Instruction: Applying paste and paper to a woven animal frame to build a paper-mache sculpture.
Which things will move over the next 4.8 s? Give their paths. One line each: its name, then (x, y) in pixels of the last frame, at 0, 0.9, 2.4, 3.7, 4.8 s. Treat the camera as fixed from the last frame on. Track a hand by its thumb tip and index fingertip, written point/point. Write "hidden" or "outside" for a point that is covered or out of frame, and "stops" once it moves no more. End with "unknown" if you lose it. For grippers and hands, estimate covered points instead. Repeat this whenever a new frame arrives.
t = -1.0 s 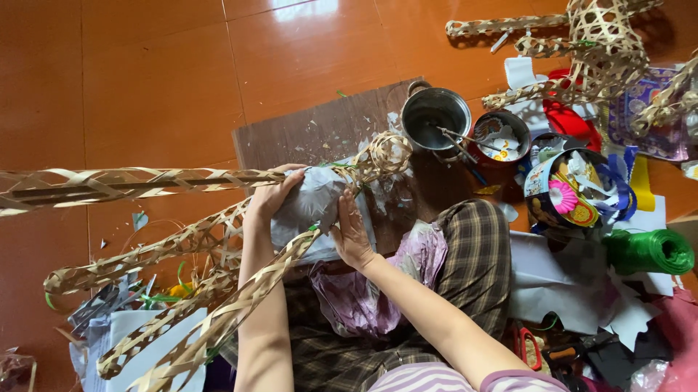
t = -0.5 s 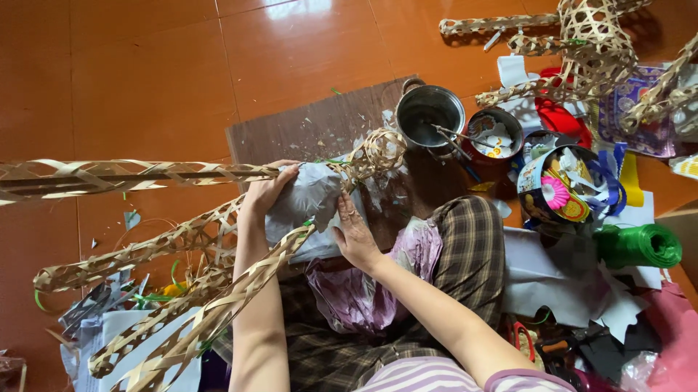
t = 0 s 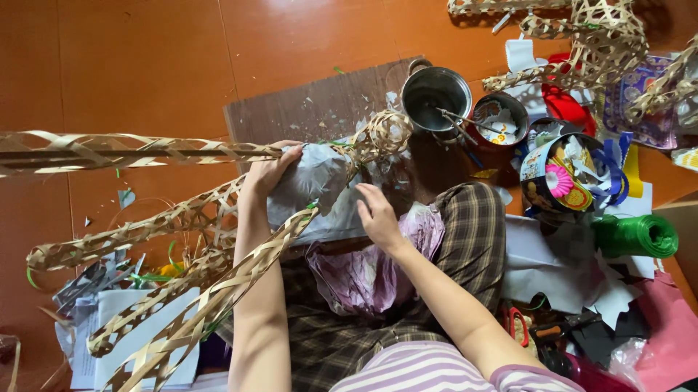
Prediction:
right hand: (357, 202)/(353, 186) (362, 205)/(355, 198) (346, 190)/(349, 181) (349, 193)/(354, 186) (339, 192)/(342, 193)

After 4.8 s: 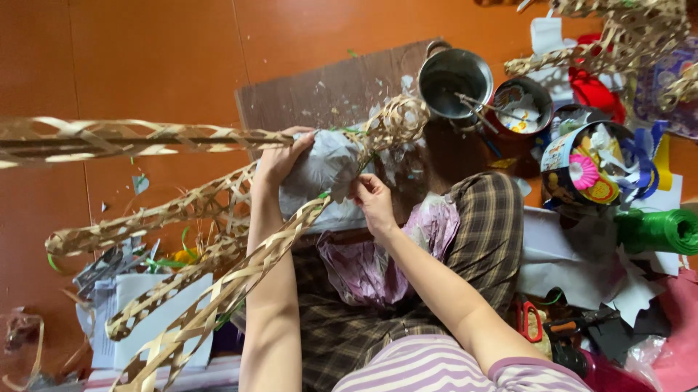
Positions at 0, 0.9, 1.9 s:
right hand: (351, 181)/(353, 182) (356, 183)/(355, 183) (332, 171)/(325, 146)

